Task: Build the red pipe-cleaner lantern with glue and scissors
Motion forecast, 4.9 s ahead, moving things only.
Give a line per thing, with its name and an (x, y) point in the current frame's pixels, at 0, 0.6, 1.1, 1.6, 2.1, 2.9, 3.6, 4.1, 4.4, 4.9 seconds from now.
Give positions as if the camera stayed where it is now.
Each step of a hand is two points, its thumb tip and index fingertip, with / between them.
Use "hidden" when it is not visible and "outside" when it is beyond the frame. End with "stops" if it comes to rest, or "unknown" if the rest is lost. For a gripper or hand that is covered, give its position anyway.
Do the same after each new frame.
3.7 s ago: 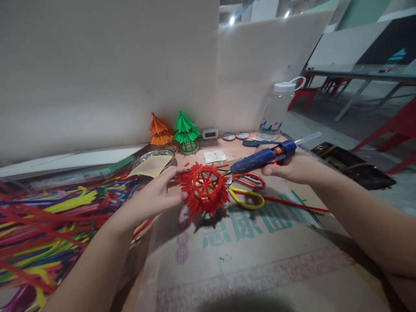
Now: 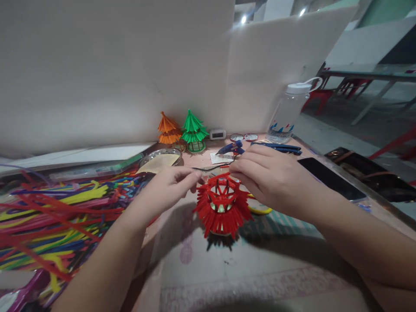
red pipe-cleaner lantern: (222, 205) (223, 206) (223, 207) (223, 208) (214, 210) (212, 212) (217, 215) (217, 216) (217, 216) (216, 206)
left hand: (203, 173)/(196, 192) (211, 178)/(202, 208) (213, 187)/(207, 210) (213, 189)/(207, 209) (202, 186)/(193, 204) (192, 174)/(202, 171) (218, 196)/(219, 199) (219, 197)/(221, 200) (216, 197)/(221, 203) (211, 208)/(212, 167)
right hand: (236, 172)/(232, 178) (238, 181)/(226, 181) (238, 181)/(223, 181) (240, 184)/(224, 185) (242, 175)/(236, 172) (225, 205)/(223, 203) (225, 206)/(220, 207) (225, 205)/(223, 208) (224, 206)/(221, 208) (231, 193)/(226, 197)

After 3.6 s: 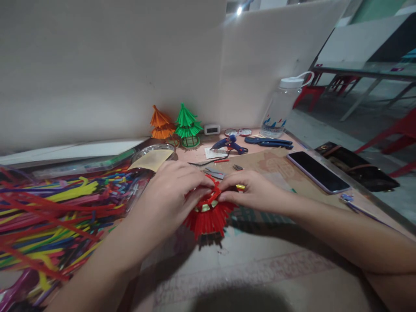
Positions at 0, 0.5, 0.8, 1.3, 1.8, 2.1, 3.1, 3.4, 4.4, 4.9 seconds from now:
red pipe-cleaner lantern: (209, 208) (210, 209) (209, 209) (209, 199) (211, 201) (209, 200) (211, 197) (211, 197) (214, 210) (210, 194)
left hand: (210, 189)/(212, 191) (211, 190)/(213, 193) (208, 190)/(213, 195) (203, 200)/(204, 160) (208, 182)/(216, 184) (193, 173)/(200, 173) (184, 163)/(188, 162) (181, 162)/(171, 181) (195, 187)/(198, 187) (182, 157)/(185, 146)
right hand: (217, 198)/(213, 200) (217, 198)/(215, 201) (217, 199)/(214, 201) (223, 186)/(219, 190) (227, 183)/(223, 186) (226, 183)/(225, 187) (232, 165)/(228, 167) (227, 165)/(227, 171) (236, 174)/(232, 173) (229, 174)/(224, 169)

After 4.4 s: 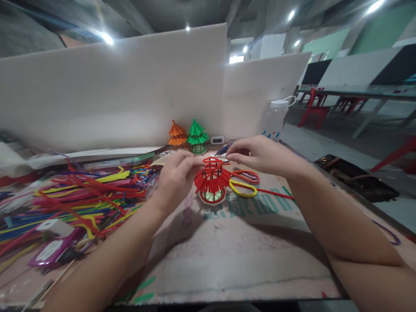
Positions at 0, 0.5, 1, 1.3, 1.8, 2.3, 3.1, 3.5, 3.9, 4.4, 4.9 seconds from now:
left hand: (201, 163)/(202, 165) (193, 150)/(195, 144) (202, 155)/(205, 157) (208, 167)/(207, 154) (203, 155)/(204, 159) (209, 168)/(210, 171) (215, 172)/(219, 173) (215, 172)/(220, 173) (216, 173)/(221, 172) (204, 162)/(203, 163) (209, 169)/(200, 182)
right hand: (227, 157)/(226, 160) (225, 163)/(223, 162) (221, 169)/(219, 170) (217, 171)/(216, 174) (220, 170)/(218, 174) (221, 171)/(215, 174) (219, 175)/(216, 178) (220, 176)/(217, 179) (220, 175)/(217, 179) (225, 171)/(222, 173) (226, 168)/(224, 172)

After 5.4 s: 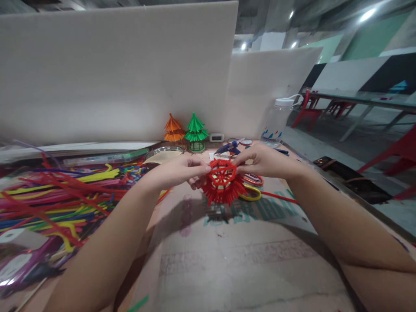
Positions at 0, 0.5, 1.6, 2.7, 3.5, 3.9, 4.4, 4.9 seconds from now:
scissors with red and yellow handles: (248, 186) (248, 186) (248, 186) (244, 185) (246, 169) stops
left hand: (215, 169)/(204, 184) (214, 170)/(207, 180) (193, 146)/(186, 159) (191, 155)/(194, 154) (197, 156)/(198, 156) (210, 174)/(205, 150) (217, 179)/(216, 153) (219, 179)/(215, 151)
right hand: (233, 170)/(229, 175) (231, 172)/(227, 176) (227, 168)/(228, 173) (242, 188)/(239, 181) (239, 162)/(240, 167) (228, 191)/(230, 193) (225, 187)/(226, 192) (238, 185)/(242, 193)

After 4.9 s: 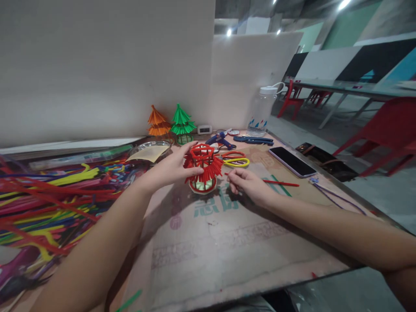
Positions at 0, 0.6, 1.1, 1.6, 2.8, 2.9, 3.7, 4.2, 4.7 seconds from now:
red pipe-cleaner lantern: (203, 168) (203, 168) (202, 169) (202, 168) (213, 168) (209, 164) stops
left hand: (206, 170)/(201, 143) (204, 169)/(200, 143) (205, 170)/(201, 144) (204, 170)/(202, 144) (208, 171)/(211, 149) (204, 166)/(203, 147) (199, 165)/(193, 149) (197, 163)/(191, 146) (198, 163)/(192, 144)
right hand: (225, 174)/(230, 182) (223, 180)/(224, 178) (224, 162)/(230, 170) (230, 176)/(226, 167) (238, 167)/(237, 173) (232, 165)/(232, 169) (224, 168)/(224, 167) (227, 166)/(226, 170) (228, 166)/(229, 172)

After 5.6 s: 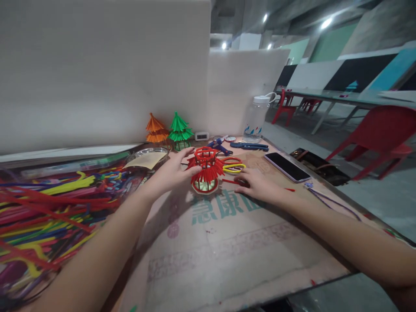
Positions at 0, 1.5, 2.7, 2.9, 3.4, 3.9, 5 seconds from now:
red pipe-cleaner lantern: (205, 170) (202, 175) (203, 163) stops
single red pipe cleaner: (250, 185) (222, 152) hidden hidden hidden (263, 145) (256, 145)
left hand: (201, 167)/(194, 148) (192, 150)/(197, 151) (199, 168)/(199, 166) (199, 169)/(200, 168) (196, 158)/(196, 170) stops
right hand: (234, 188)/(235, 184) (211, 149)/(206, 150) (218, 150)/(215, 152) (217, 153)/(209, 157) (218, 155)/(210, 160) (224, 153)/(217, 154) (218, 156)/(215, 158)

